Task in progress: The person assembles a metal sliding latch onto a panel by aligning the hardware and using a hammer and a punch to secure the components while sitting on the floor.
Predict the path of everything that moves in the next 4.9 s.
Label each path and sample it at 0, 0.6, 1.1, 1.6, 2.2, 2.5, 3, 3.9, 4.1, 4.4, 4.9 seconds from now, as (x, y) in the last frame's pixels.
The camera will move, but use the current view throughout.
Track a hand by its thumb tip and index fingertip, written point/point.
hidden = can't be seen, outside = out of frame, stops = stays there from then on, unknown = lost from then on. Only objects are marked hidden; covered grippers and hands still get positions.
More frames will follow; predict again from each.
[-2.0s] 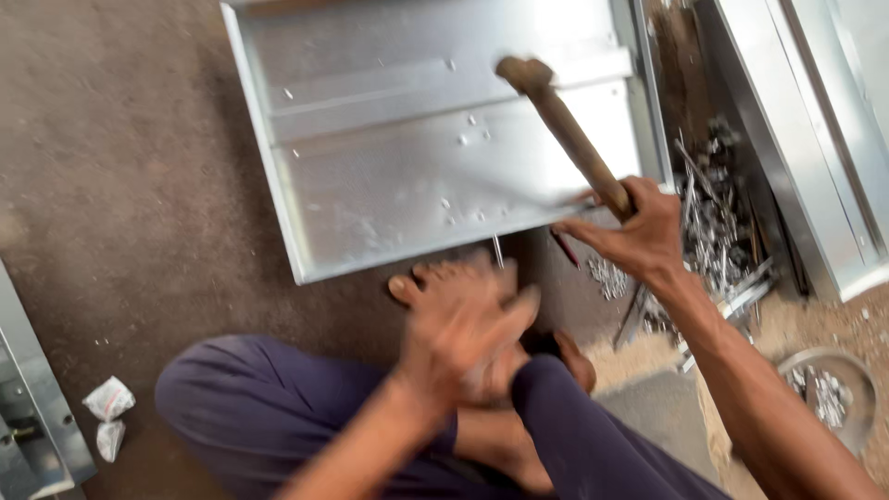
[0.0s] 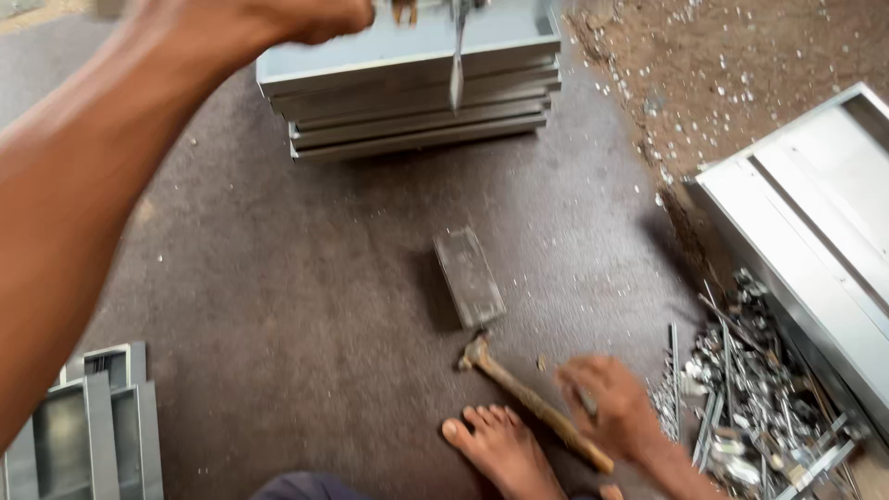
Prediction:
metal tray panel with fitted latch: hidden (405, 15) (383, 28) (389, 41) (399, 36) (407, 33) hidden hidden hidden hidden hidden
wooden-handled hammer: (535, 403) (535, 403) (535, 403) (535, 403) (535, 403) (535, 403) (535, 403) (535, 403) (554, 367) (586, 382) (628, 402)
dark rectangular metal block: (468, 278) (468, 278) (468, 278) (468, 278) (468, 278) (468, 278) (486, 226) (500, 311) (500, 311) (500, 311) (485, 357)
plain galvanized metal panel: (813, 236) (813, 236) (813, 236) (813, 236) (813, 236) (813, 236) (852, 213) (492, 228) (462, 239) (474, 234) (470, 261)
thin red marking tool: (583, 400) (629, 358) stops
right hand: (557, 404)/(559, 379) (487, 440)/(474, 416) (498, 421)/(483, 400) (494, 436)/(481, 412) (493, 437)/(480, 411) (498, 439)/(479, 411) (466, 397)/(474, 382) (546, 394)/(562, 358) (562, 386)/(566, 364) (526, 364)/(529, 313) (480, 377)/(525, 313)

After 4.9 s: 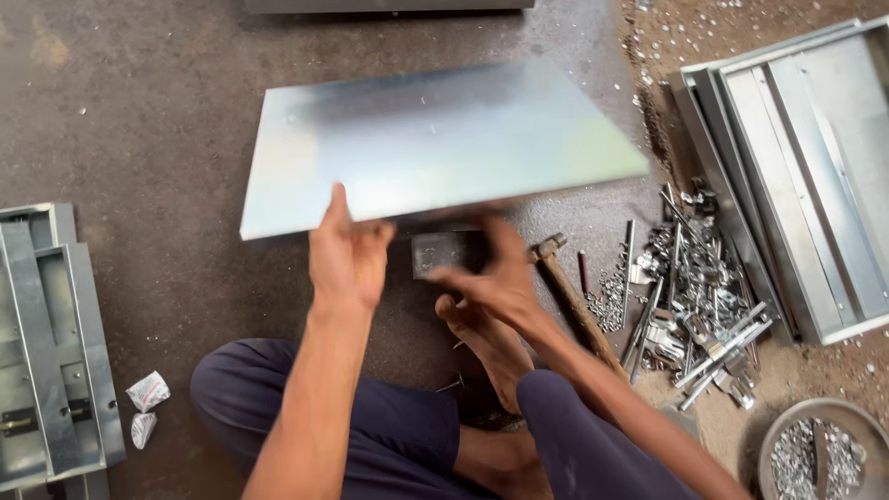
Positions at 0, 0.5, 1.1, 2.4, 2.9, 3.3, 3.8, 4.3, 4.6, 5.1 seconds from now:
wooden-handled hammer: (576, 306) (576, 306) (576, 306) (594, 299) (628, 344) (626, 365) (638, 395) stops
plain galvanized metal panel: (438, 146) (438, 169) (447, 168) stops
left hand: (337, 187)/(356, 176) (375, 261)/(377, 253) (649, 300)/(643, 287) (569, 298)/(568, 270) (573, 279)/(577, 269) (589, 290)/(592, 280) (684, 302)/(674, 296) (682, 257)/(698, 247) (668, 259)/(667, 260) (662, 265)/(660, 272)
right hand: (439, 280)/(490, 219) (568, 236)/(567, 238) (707, 260)/(706, 257) (628, 331)/(642, 307) (659, 383)/(654, 363) (661, 400)/(667, 378) (699, 289)/(717, 274) (716, 293)/(712, 288) (730, 254)/(740, 242) (734, 271)/(753, 262)

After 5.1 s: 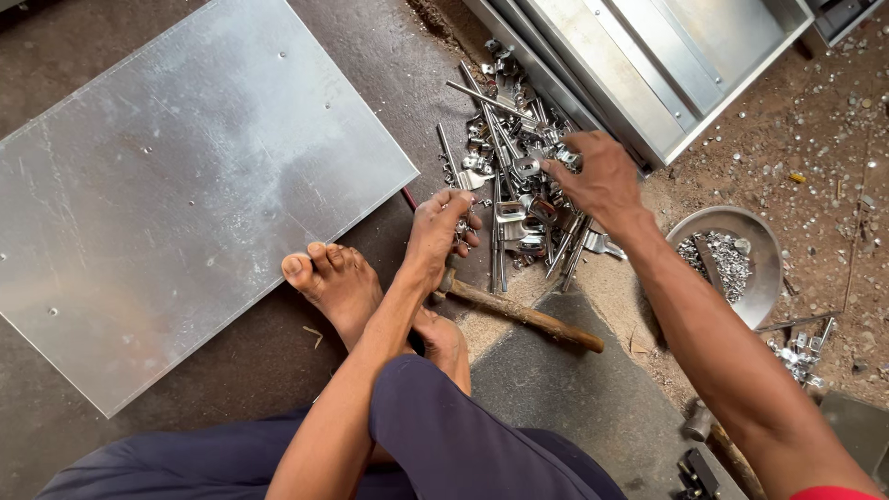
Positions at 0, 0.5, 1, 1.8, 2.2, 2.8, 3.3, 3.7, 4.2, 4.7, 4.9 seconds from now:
sliding latch bolt with hasp: hidden hidden (543, 113) (310, 176) (316, 182) (312, 184) (322, 295) (315, 304) (212, 247) (250, 279) (254, 276)
small steel guide bracket: hidden hidden (206, 241) (206, 241) (204, 239) (227, 230) (316, 320) (298, 332) (173, 268) (249, 303) (258, 297)
small steel guide bracket: hidden hidden (174, 220) (174, 220) (174, 220) (174, 220) (216, 221) (239, 288) (194, 218) (222, 266) (229, 265)
small steel latch staple: hidden (418, 200) (166, 255) (114, 241) (123, 251) (123, 251) (123, 251) (123, 251) hidden hidden hidden
left hand: (467, 197)/(474, 200) (429, 207)/(422, 190) (109, 267)/(93, 244) (133, 272)/(75, 239) (208, 237)/(198, 234) (218, 228)/(217, 214) (201, 239)/(217, 217) (229, 305)/(233, 279) (212, 299)/(210, 285) (227, 324)/(209, 306) (241, 318)/(226, 306)
right hand: (546, 164)/(563, 144) (534, 122)/(508, 93) (491, 144)/(478, 140) (298, 213)/(301, 225) (307, 215)/(312, 224) (315, 215)/(308, 227) (341, 270)/(330, 274) (326, 286)/(318, 292) (219, 282)/(210, 270) (262, 267)/(255, 260) (281, 284)/(255, 265)

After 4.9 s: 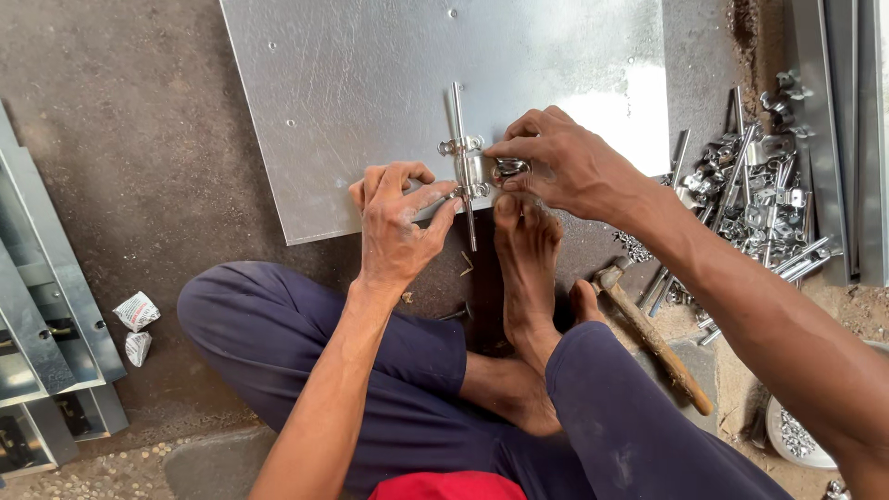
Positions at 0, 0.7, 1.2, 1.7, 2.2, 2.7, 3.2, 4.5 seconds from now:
thin red marking tool: (623, 197) (629, 192) (632, 189) (526, 200) (491, 196) (473, 201) (490, 189) (451, 108)
small steel guide bracket: (461, 146) (457, 105) (449, 98) (442, 107) stops
left hand: (455, 206)/(452, 188) (457, 102)/(429, 81) (466, 187)/(435, 81) (465, 185)/(445, 85) (463, 183)/(442, 85) (464, 183)/(440, 86) (466, 181)/(441, 84) (445, 186)/(440, 93)
right hand: (509, 194)/(490, 161) (518, 188)/(491, 157) (623, 184)/(649, 190) (519, 209)/(521, 191) (482, 204)/(479, 187) (471, 211)/(462, 193) (476, 188)/(473, 174) (440, 117)/(433, 104)

